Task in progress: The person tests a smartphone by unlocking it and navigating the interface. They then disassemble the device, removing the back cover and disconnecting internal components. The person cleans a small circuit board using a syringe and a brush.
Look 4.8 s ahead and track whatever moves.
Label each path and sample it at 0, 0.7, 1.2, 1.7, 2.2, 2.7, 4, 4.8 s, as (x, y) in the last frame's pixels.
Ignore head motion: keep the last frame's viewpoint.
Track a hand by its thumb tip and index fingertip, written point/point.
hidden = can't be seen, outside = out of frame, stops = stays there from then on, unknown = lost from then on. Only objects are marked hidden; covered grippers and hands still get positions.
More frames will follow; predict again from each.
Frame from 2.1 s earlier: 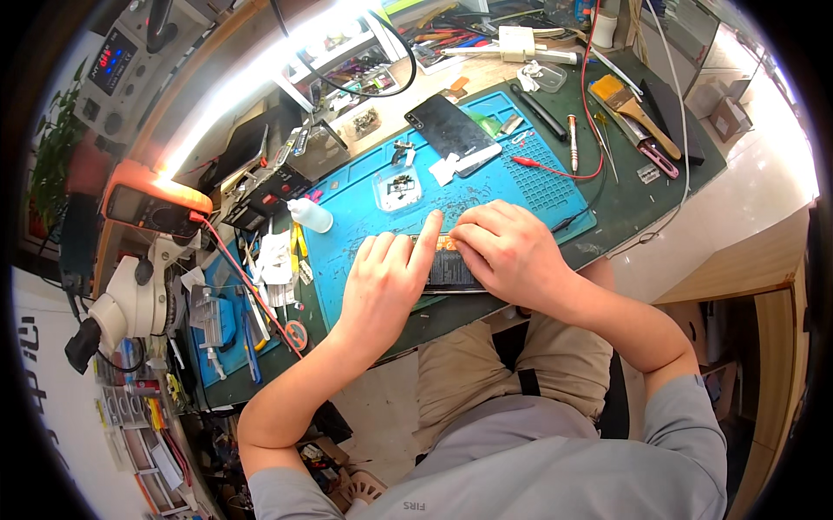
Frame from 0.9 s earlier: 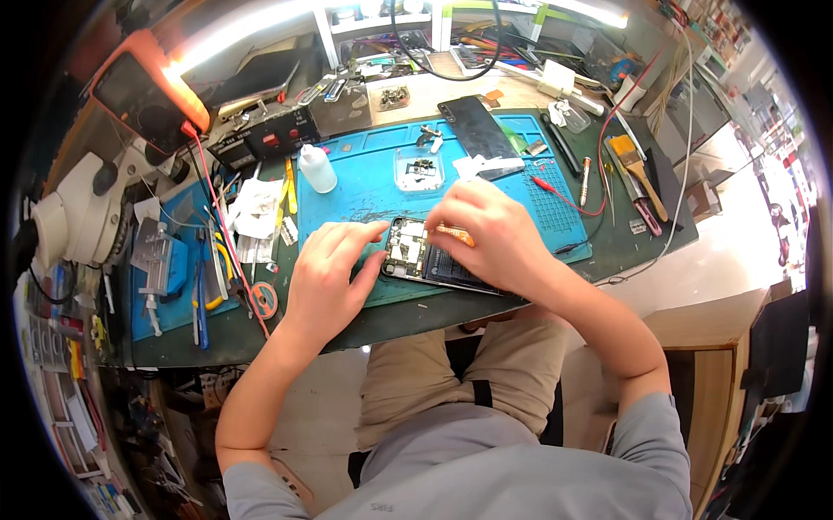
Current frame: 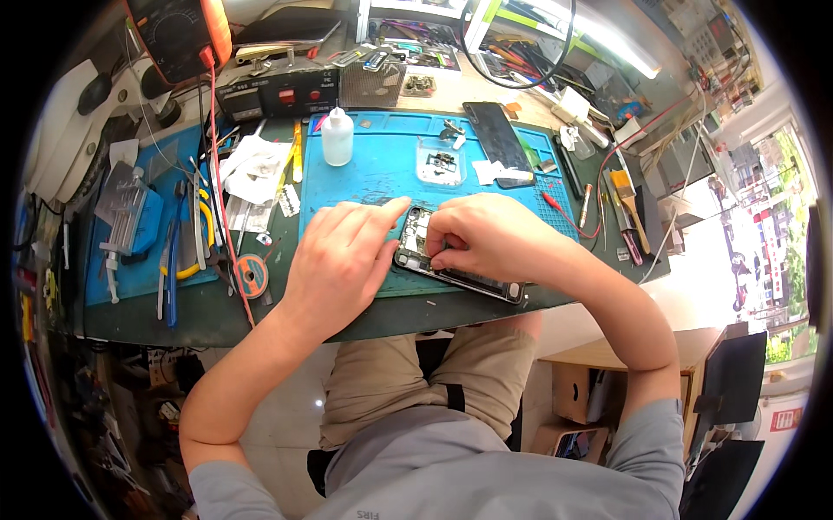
phone motherboard with metal shields: (415, 235) (415, 235) (415, 235) (415, 235) (426, 241) (432, 244) (427, 187) (408, 161)
left hand: (384, 244)/(407, 201) (425, 308)/(433, 259) (412, 285)/(426, 246) (389, 252)/(399, 210) (404, 264)/(420, 214) (403, 260)/(433, 221) (406, 173)/(416, 157) (405, 166)/(402, 143)
right hand: (440, 265)/(446, 252) (468, 231)/(456, 217) (477, 242)/(455, 227) (454, 231)/(453, 221) (465, 211)/(455, 192) (458, 217)/(453, 207) (460, 190)/(451, 180) (493, 176)/(493, 159)

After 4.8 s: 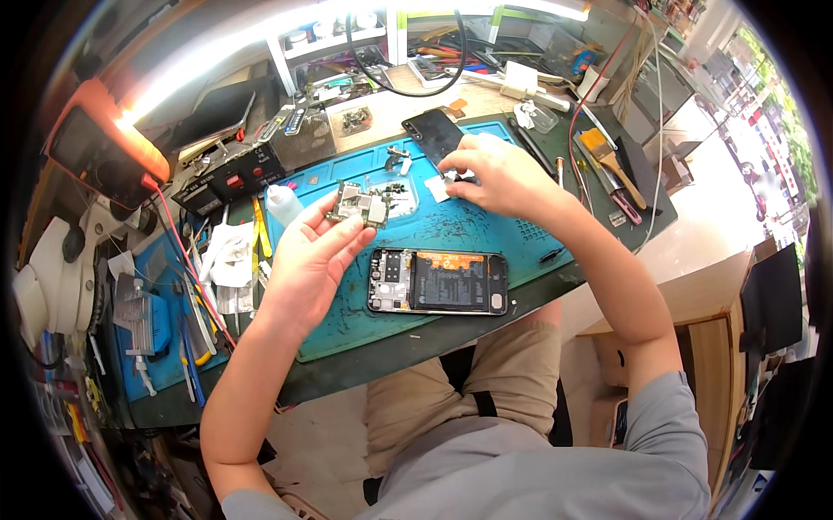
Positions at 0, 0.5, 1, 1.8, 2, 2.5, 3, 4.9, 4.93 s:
gray shielding film: (453, 177) (447, 179) (446, 174) (445, 175) (446, 176) (449, 176) (448, 173) (367, 181) (367, 181)
left hand: (351, 216)/(348, 189) (359, 230)/(346, 197) (355, 228)/(345, 197) (359, 232)/(348, 199) (359, 231)/(348, 198) (356, 227)/(346, 198) (354, 226)/(348, 199) (343, 221)/(347, 198) (343, 221)/(346, 197)
right hand: (452, 187)/(448, 169) (449, 200)/(443, 172) (455, 191)/(461, 179) (453, 191)/(462, 183) (454, 188)/(462, 181) (459, 185)/(465, 177) (462, 178)/(470, 170) (378, 194)/(369, 182) (378, 192)/(370, 180)

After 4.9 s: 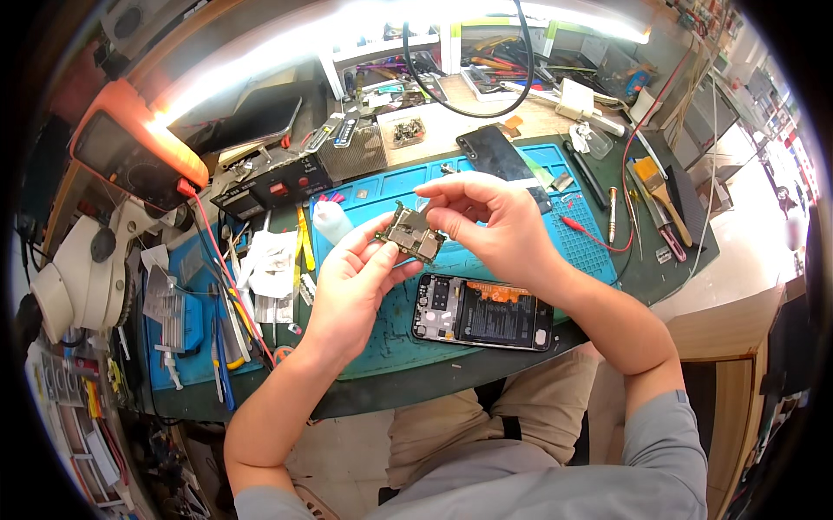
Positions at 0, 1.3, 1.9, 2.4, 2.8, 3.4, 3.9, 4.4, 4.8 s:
phone motherboard with metal shields: (414, 234) (400, 228) (401, 228) (398, 230) (401, 226) (397, 229) (395, 231) (394, 231) (402, 232)
gray shielding film: (422, 204) (403, 220) (403, 223) (398, 227) (416, 205) (397, 226) (395, 230) stops
right hand: (433, 216)/(425, 203) (423, 234)/(417, 210) (421, 236)/(418, 215) (421, 240)/(416, 222) (435, 216)/(434, 194) (422, 239)/(417, 220) (422, 244)/(417, 223) (423, 243)/(417, 225) (420, 240)/(419, 209)

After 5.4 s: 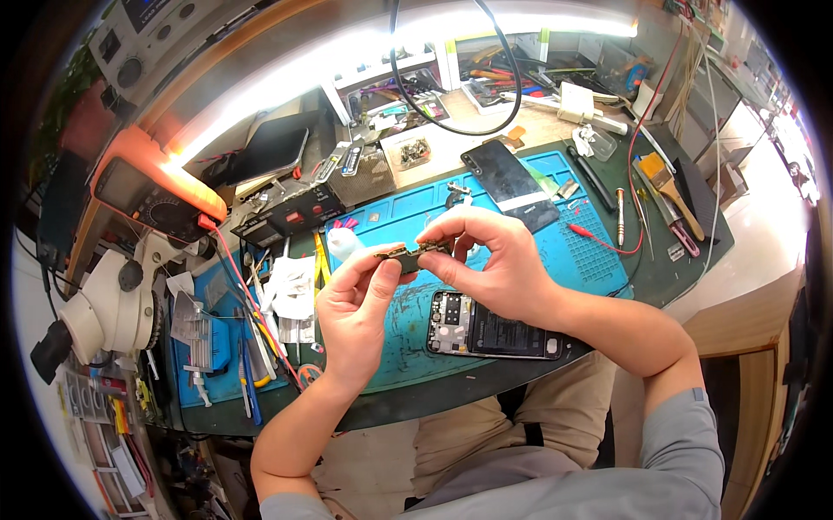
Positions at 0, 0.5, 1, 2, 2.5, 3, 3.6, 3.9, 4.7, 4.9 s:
phone motherboard with metal shields: (411, 256) (414, 262) (414, 272) (412, 254) (420, 259) (418, 254) (419, 238) (415, 238) (383, 238) (401, 259)
gray shielding film: (406, 261) (414, 270) (414, 281) (408, 258) (414, 267) (420, 259) hidden hidden hidden hidden
left hand: (389, 268)/(396, 247) (398, 271)/(400, 259) (403, 273)/(400, 269) (408, 267)/(405, 261) (400, 269)/(395, 259) (406, 268)/(399, 256) (381, 251)/(370, 214) (390, 257)/(397, 238) (357, 244)/(357, 219) (376, 250)/(371, 225)
right hand: (426, 259)/(422, 240) (428, 263)/(420, 245) (425, 278)/(407, 237) (424, 257)/(416, 218) (427, 261)/(428, 248) (431, 261)/(432, 242) (438, 221)/(424, 216) (435, 228)/(428, 221) (468, 172)/(456, 168) (494, 192)/(496, 182)

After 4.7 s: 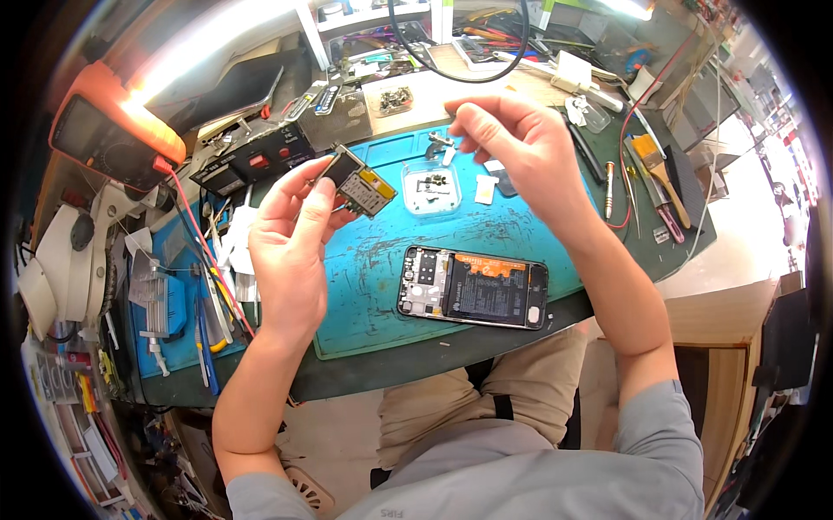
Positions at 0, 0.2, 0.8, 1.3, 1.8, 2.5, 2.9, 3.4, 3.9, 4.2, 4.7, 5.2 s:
phone motherboard with metal shields: (357, 182) (375, 207) (371, 270) (360, 280) stops
yellow and silver foil sticker: (485, 190) (485, 190) (480, 192) (403, 244) (384, 229) (383, 225) (388, 231) (384, 233) (385, 235) (378, 238) (372, 241) (373, 246)
left hand: (326, 188)/(328, 161) (347, 196)/(343, 168) (375, 245)/(380, 226) (354, 246)/(356, 236) (364, 217)/(366, 203) (374, 224)/(381, 213) (381, 240)/(387, 231) (372, 235)/(379, 223) (376, 242)/(381, 238) (369, 228)/(377, 220) (374, 229)/(374, 204) (370, 231)/(376, 203)
right hand: (460, 116)/(444, 113) (481, 145)/(484, 136) (478, 177)/(478, 167) (416, 232)/(410, 228) (411, 215)/(396, 206) (408, 221)/(398, 209) (405, 231)/(397, 218) (408, 222)/(398, 208) (405, 228)/(398, 217) (405, 244)/(401, 229) (405, 232)/(392, 210) (403, 260)/(380, 224)

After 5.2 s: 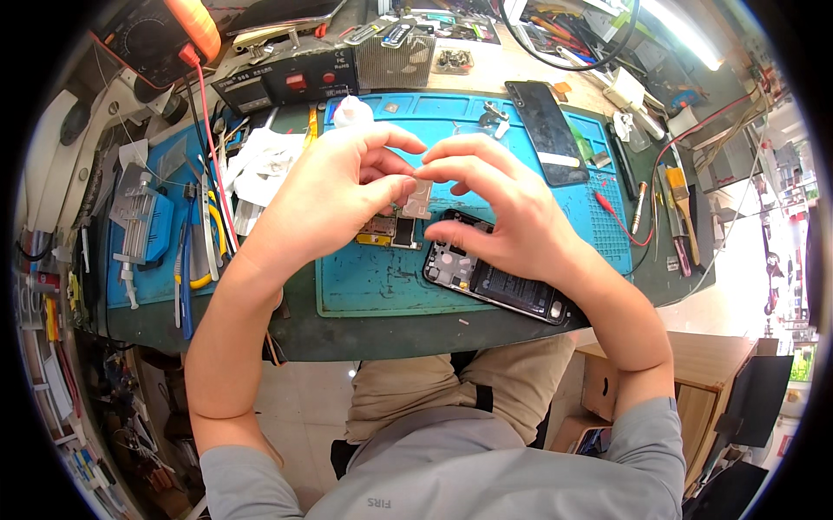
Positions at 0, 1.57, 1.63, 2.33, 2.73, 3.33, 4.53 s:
yellow and silver foil sticker: (416, 199) (440, 174) (442, 174) (436, 188) stops
left hand: (410, 183)/(420, 156) (432, 186)/(429, 180) (435, 185)/(432, 180) (437, 178)/(435, 181) (441, 179)/(435, 188) (439, 176)/(432, 180) (434, 172)/(438, 172)
right hand: (439, 222)/(429, 177) (459, 170)/(447, 175) (459, 170)/(448, 176) (454, 175)/(449, 197) (454, 178)/(447, 195) (454, 178)/(448, 188) (456, 170)/(455, 176)

